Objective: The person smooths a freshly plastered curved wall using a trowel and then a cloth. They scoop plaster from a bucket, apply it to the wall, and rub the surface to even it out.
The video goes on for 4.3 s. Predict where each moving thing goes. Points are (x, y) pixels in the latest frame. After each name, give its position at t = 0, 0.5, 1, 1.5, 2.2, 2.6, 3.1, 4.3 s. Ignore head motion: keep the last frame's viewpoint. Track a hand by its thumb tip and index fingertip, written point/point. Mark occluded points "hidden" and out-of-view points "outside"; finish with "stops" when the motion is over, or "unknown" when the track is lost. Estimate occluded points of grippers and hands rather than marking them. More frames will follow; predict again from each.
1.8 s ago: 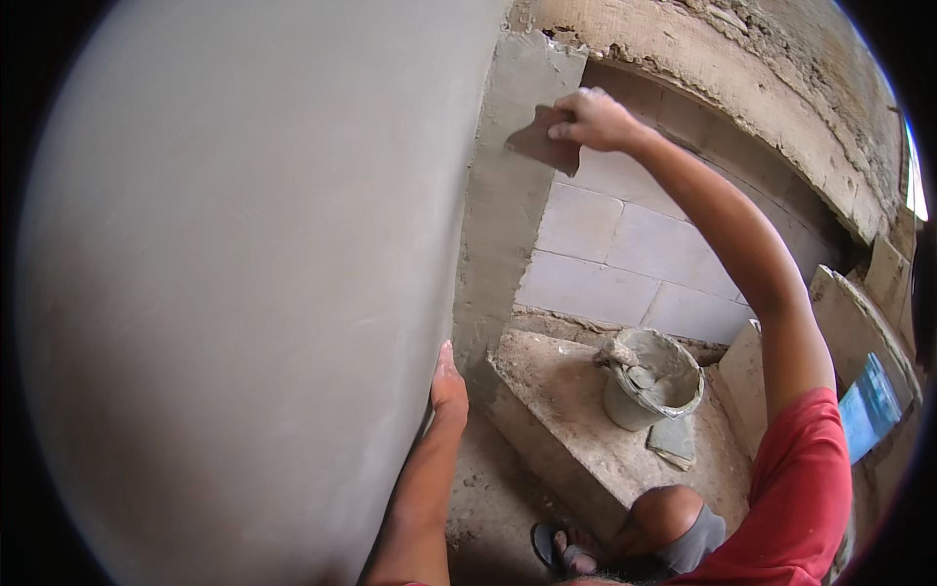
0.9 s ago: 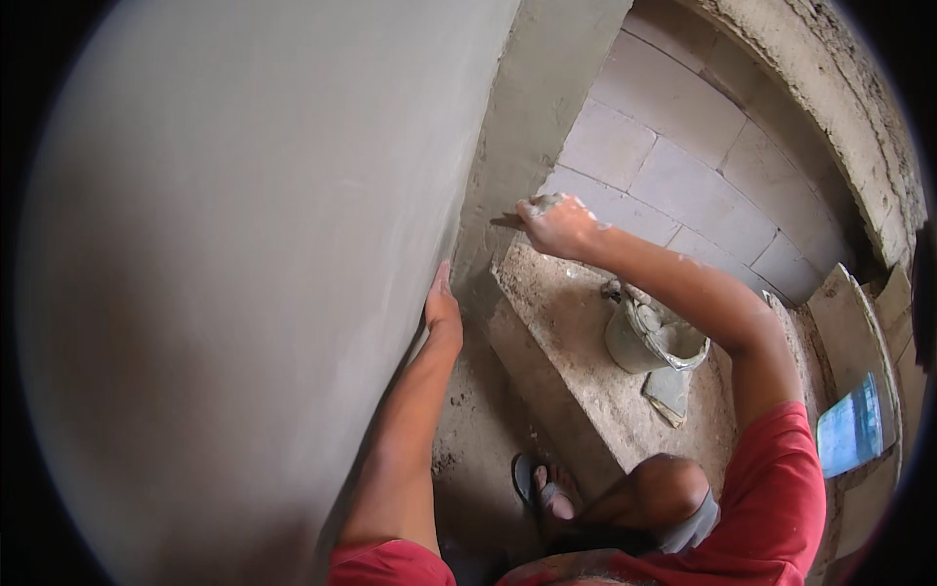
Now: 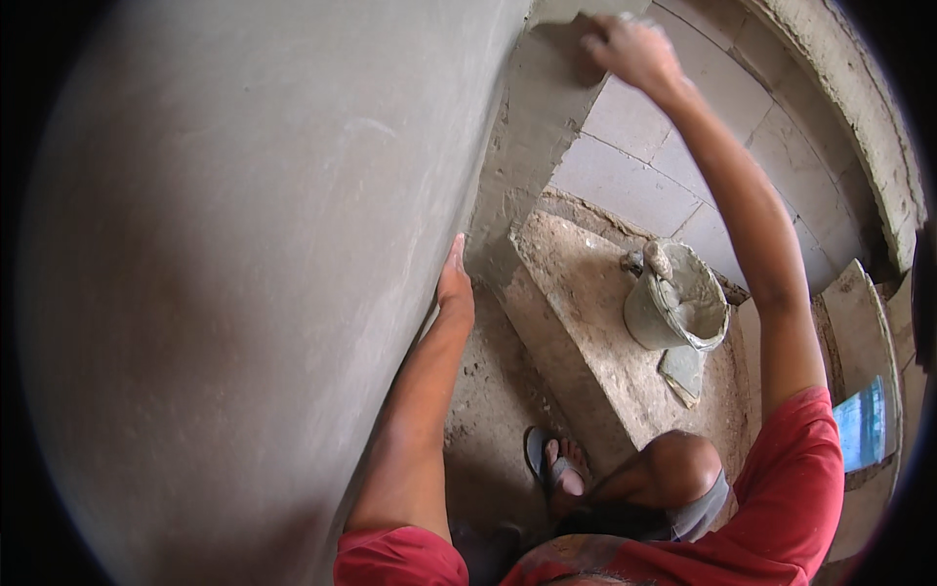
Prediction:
red plastic plaster scraper: (571, 44) (509, 194) (729, 125) (706, 293) (692, 264) (708, 224) (522, 217) (538, 131)
right hand: (586, 37)/(592, 19) (528, 196)/(529, 190) (754, 127)/(754, 116) (712, 294)/(712, 296) (701, 266)/(690, 247) (722, 255)/(717, 231) (532, 215)/(537, 205) (550, 134)/(560, 128)

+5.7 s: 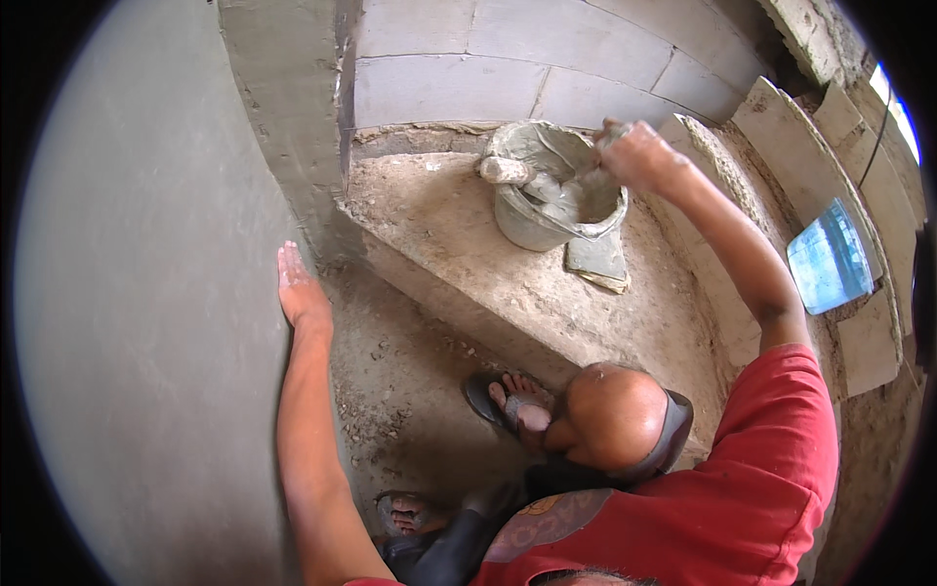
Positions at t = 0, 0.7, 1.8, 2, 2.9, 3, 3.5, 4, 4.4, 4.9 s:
red plastic plaster scraper: (591, 173) (550, 99) (290, 106) (304, 97) (331, 151) (320, 154) (289, 36) (287, 96) (299, 155) (280, 21)
right hand: (614, 159)/(608, 162) (574, 126)/(555, 108) (300, 112)/(320, 106) (321, 102)/(346, 91) (340, 148)/(351, 133) (336, 149)/(341, 134) (300, 23)/(319, 8) (300, 82)/(317, 66) (314, 150)/(325, 137) (292, 0)/outside

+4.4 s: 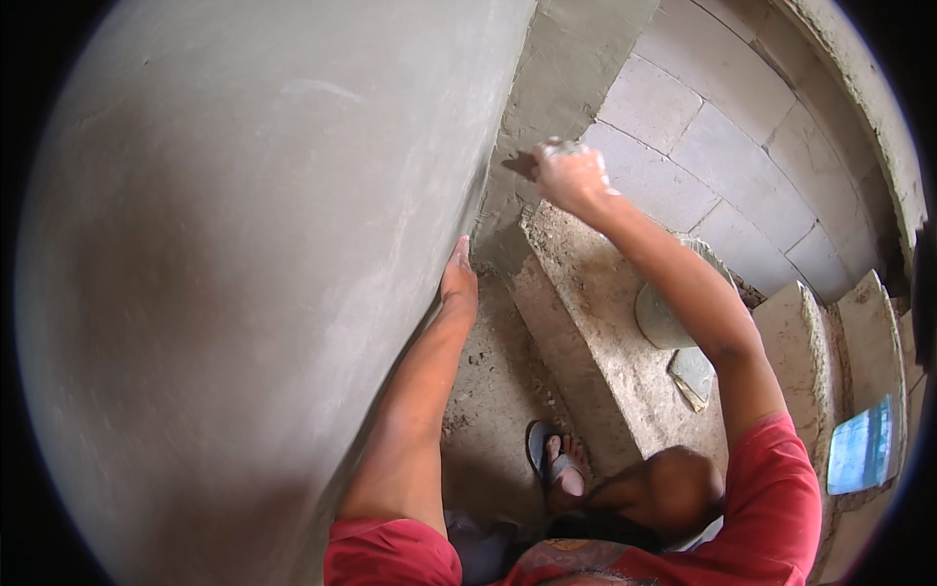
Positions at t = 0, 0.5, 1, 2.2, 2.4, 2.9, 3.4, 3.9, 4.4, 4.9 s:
red plastic plaster scraper: (523, 166) (570, 54) (522, 202) (544, 155) (521, 212) (521, 204) (501, 217) (525, 164) (560, 145) (528, 201)
right hand: (539, 170)/(549, 164) (589, 46)/(602, 36) (543, 203)/(546, 193) (567, 179)/(562, 169) (543, 219)/(537, 207) (532, 213)/(530, 201) (525, 224)/(518, 213) (542, 161)/(550, 158) (574, 151)/(582, 151) (554, 200)/(544, 190)

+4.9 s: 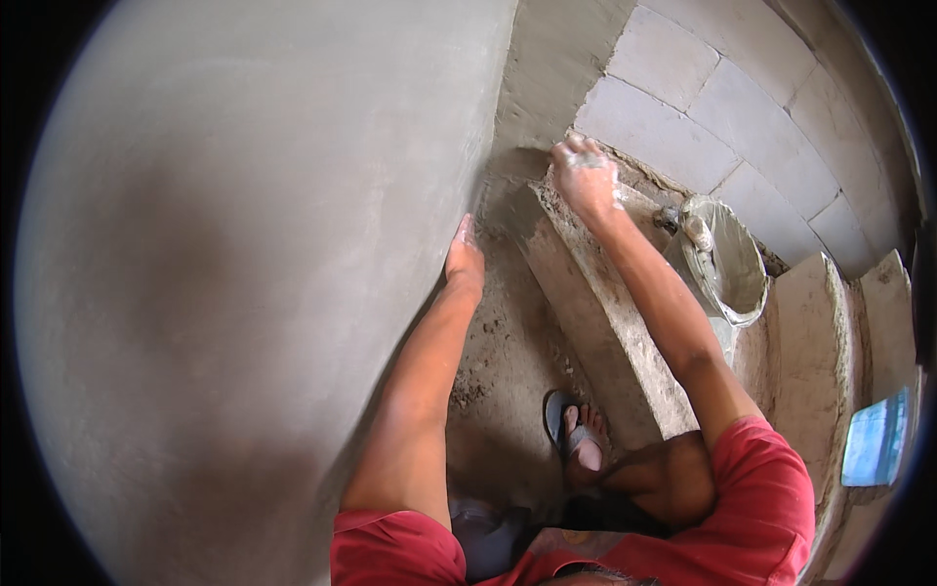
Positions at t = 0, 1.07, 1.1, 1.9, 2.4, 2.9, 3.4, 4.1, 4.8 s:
red plastic plaster scraper: (539, 161) (733, 254) (731, 253) (727, 180) (527, 157) (536, 135) (529, 132) (532, 141) (573, 156)
right hand: (566, 159)/(555, 149) (737, 266)/(735, 260) (734, 268)/(731, 261) (754, 208)/(747, 187) (546, 151)/(549, 142) (561, 136)/(568, 126) (552, 131)/(554, 113) (554, 141)/(562, 132) (591, 165)/(603, 159)

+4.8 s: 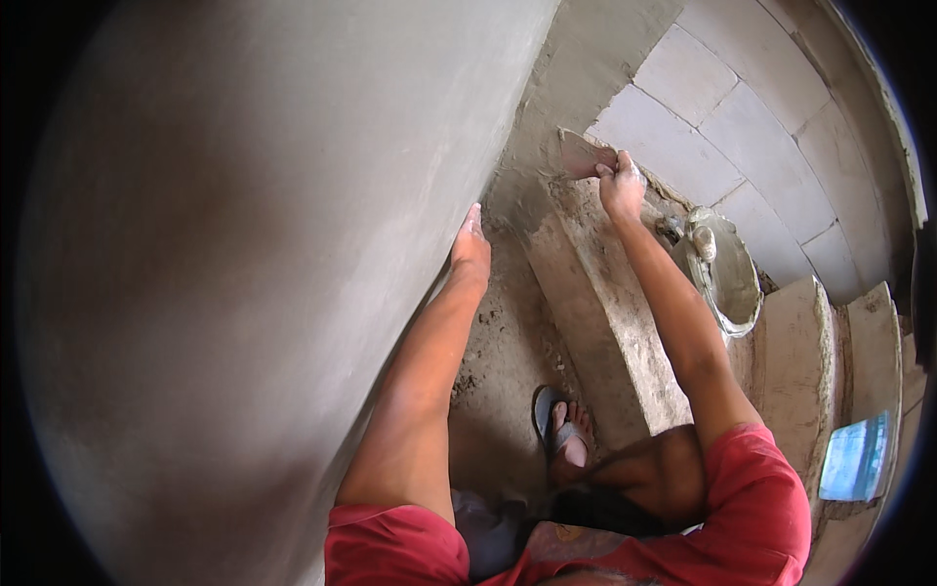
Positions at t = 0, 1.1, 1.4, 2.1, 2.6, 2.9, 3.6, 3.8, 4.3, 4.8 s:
red plastic plaster scraper: (584, 155) (582, 126) (557, 152) (534, 175) (577, 110) (535, 160) (612, 36) (572, 138) (569, 152) (569, 183)
right hand: (601, 166)/(613, 161) (604, 142)/(601, 127) (579, 159)/(582, 153) (556, 179)/(554, 172) (596, 114)/(597, 106) (573, 169)/(553, 153) (633, 53)/(638, 46) (596, 148)/(603, 142) (582, 157)/(585, 155) (597, 190)/(590, 181)

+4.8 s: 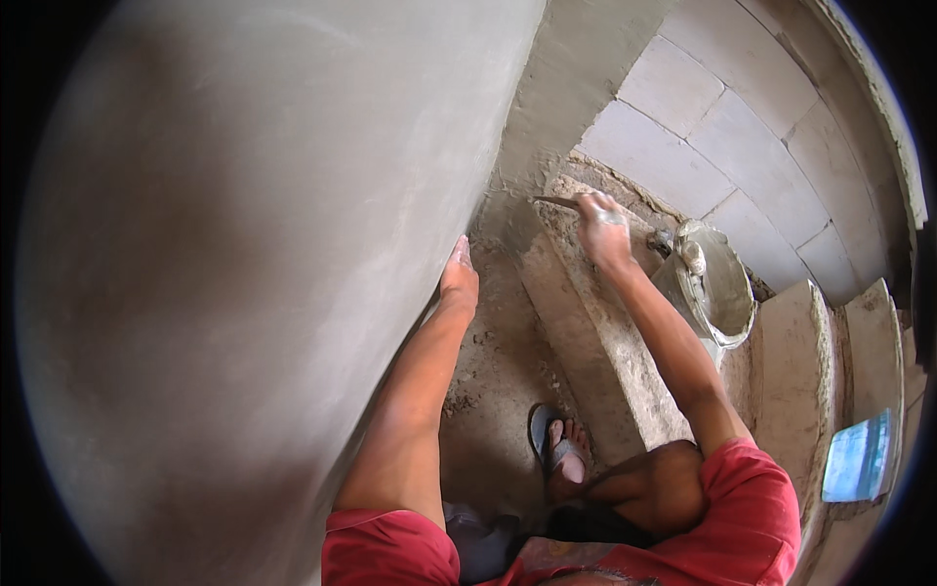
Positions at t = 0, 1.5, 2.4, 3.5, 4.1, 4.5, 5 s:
red plastic plaster scraper: (558, 202) (521, 169) outside (841, 104) (740, 369) (785, 339) (765, 365)
right hand: (586, 208)/(579, 200) (540, 186)/(537, 170) outside (879, 127)/(875, 125) (752, 388)/(755, 382) (784, 367)/(789, 362) (773, 382)/(772, 379)

